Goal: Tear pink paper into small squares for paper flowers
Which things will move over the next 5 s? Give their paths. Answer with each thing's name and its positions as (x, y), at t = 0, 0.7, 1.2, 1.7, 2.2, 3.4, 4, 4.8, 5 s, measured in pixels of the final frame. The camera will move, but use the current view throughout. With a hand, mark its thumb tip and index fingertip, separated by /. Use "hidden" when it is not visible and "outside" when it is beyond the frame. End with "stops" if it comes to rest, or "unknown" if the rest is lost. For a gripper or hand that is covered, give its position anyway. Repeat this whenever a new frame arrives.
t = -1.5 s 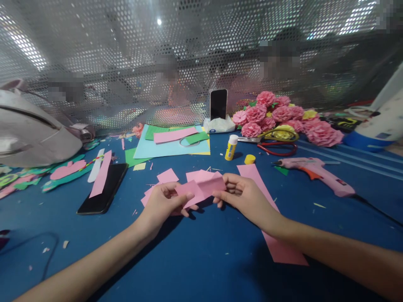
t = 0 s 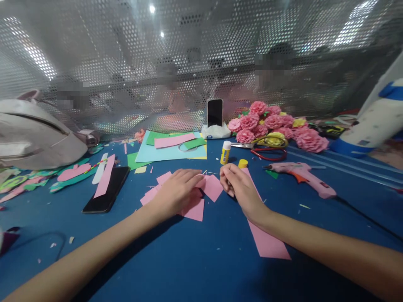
small pink paper square: (199, 182) hidden hidden (191, 177) stops
folded pink paper piece: hidden (208, 190) (203, 187) (204, 190) (202, 192) (198, 197) (202, 187) (210, 189) (208, 189)
left hand: (198, 191)/(207, 180) (205, 183)/(198, 191) (197, 188)/(200, 178) (204, 193)/(199, 193) (196, 187)/(196, 188) (201, 191)/(200, 188) (198, 188)/(196, 186) (202, 194)/(200, 193) (201, 192)/(200, 193)
right hand: (224, 168)/(224, 177) (211, 189)/(203, 180) (206, 191)/(204, 191) (203, 195)/(206, 195) (207, 189)/(200, 185) (205, 200)/(205, 203) (208, 188)/(203, 188) (205, 196)/(204, 199) (204, 198)/(204, 199)

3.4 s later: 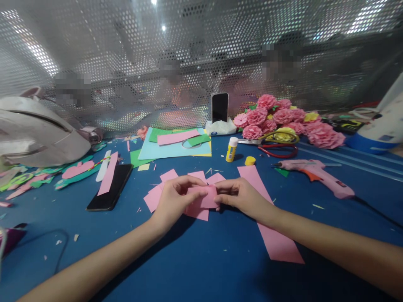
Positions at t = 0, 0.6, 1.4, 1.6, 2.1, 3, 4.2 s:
folded pink paper piece: (204, 196) (208, 186) (216, 188) (215, 188) (209, 188) (209, 186) (213, 195)
left hand: (207, 190)/(206, 187) (203, 188)/(201, 185) (208, 193)/(205, 193) (207, 192)/(206, 192) (201, 186)/(201, 187) (203, 187)/(205, 192) (208, 190)/(204, 197)
right hand: (211, 200)/(211, 203) (214, 187)/(209, 187) (210, 196)/(210, 199) (210, 198)/(210, 198) (212, 188)/(215, 200) (214, 186)/(217, 198) (212, 187)/(228, 207)

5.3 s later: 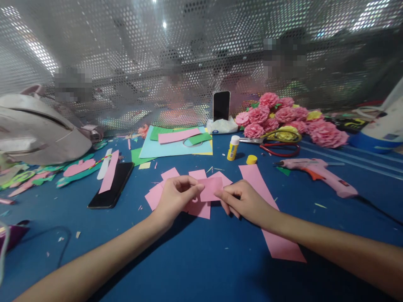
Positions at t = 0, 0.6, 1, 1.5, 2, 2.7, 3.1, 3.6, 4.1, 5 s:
folded pink paper piece: (210, 189) (213, 196) (212, 196) (211, 192) (209, 193) (209, 193) (208, 193) (210, 203) (215, 206) (219, 211)
left hand: (206, 184)/(201, 192) (208, 190)/(204, 196) (217, 198)/(207, 191) (212, 195)/(202, 186) (212, 194)/(200, 186) (209, 189)/(199, 186) (206, 184)/(200, 181) (213, 197)/(213, 192) (212, 196)/(206, 206) (213, 202)/(206, 213)
right hand: (212, 192)/(228, 216) (216, 185)/(229, 211) (221, 187)/(226, 215) (221, 185)/(213, 185) (218, 191)/(219, 187) (216, 194)/(219, 191) (214, 196)/(216, 197) (211, 190)/(223, 198) (211, 196)/(210, 201) (213, 200)/(220, 208)

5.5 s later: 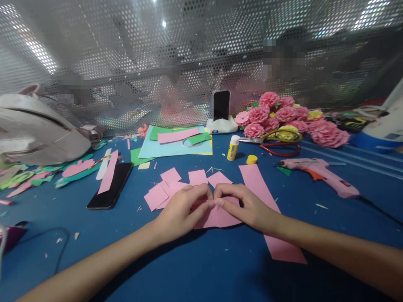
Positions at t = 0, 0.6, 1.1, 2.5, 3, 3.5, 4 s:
large pink paper sheet: (179, 136) (179, 136) (179, 136) (179, 136) (179, 136) (183, 134) (177, 127)
folded pink paper piece: (218, 214) (219, 214) (216, 208) (221, 179) (209, 189) (220, 224) (220, 224)
left hand: (216, 201)/(212, 208) (208, 204)/(211, 212) (211, 195)/(209, 199) (193, 180)/(190, 176) (179, 171)/(186, 169) (175, 148)/(176, 142) (164, 135)/(162, 129)
right hand: (215, 200)/(220, 209) (215, 202)/(220, 210) (213, 195)/(216, 199) (220, 177)/(226, 182) (215, 186)/(209, 169) (216, 187)/(212, 190) (220, 184)/(213, 191)

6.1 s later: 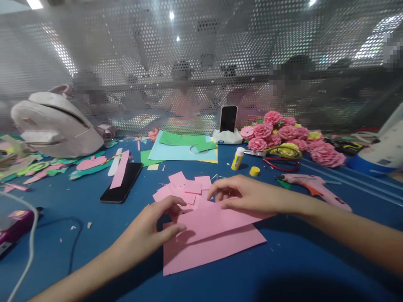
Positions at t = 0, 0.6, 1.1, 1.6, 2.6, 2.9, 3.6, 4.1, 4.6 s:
long pink paper strip: (217, 220) (205, 226) (203, 227) stops
left hand: (181, 220)/(187, 209) (171, 230)/(176, 227) (170, 227)/(167, 237) (166, 222)/(164, 232) (167, 248)/(172, 252) (166, 248)/(171, 252) (164, 248)/(172, 251) (165, 249)/(170, 252) (168, 239)/(166, 223)
right hand: (221, 204)/(208, 201) (232, 214)/(232, 213) (228, 206)/(233, 210) (229, 205)/(236, 210) (239, 220)/(236, 227) (242, 221)/(237, 226) (242, 218)/(239, 224) (242, 218)/(239, 225) (231, 220)/(228, 212)

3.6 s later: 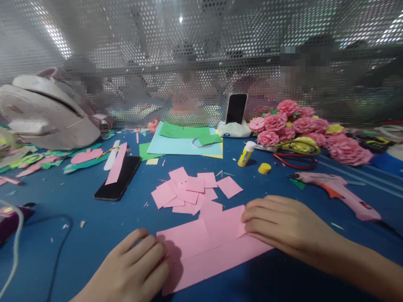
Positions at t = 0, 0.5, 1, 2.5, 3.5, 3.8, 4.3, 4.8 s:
long pink paper strip: (205, 234) (205, 234) (205, 233) (218, 213) (223, 209) (214, 207) (204, 203) (205, 202)
left hand: (161, 265)/(170, 263) (161, 266)/(168, 263) (167, 245)/(165, 227) (178, 218)/(175, 215) (196, 201)/(193, 198) (192, 200)/(189, 197) (191, 204)/(192, 180) (192, 204)/(194, 187)
right hand: (255, 228)/(249, 232) (254, 227)/(249, 233) (239, 227)/(235, 216) (253, 207)/(253, 204) (255, 210)/(258, 204) (235, 215)/(239, 213) (217, 198)/(225, 200) (219, 194)/(222, 193)

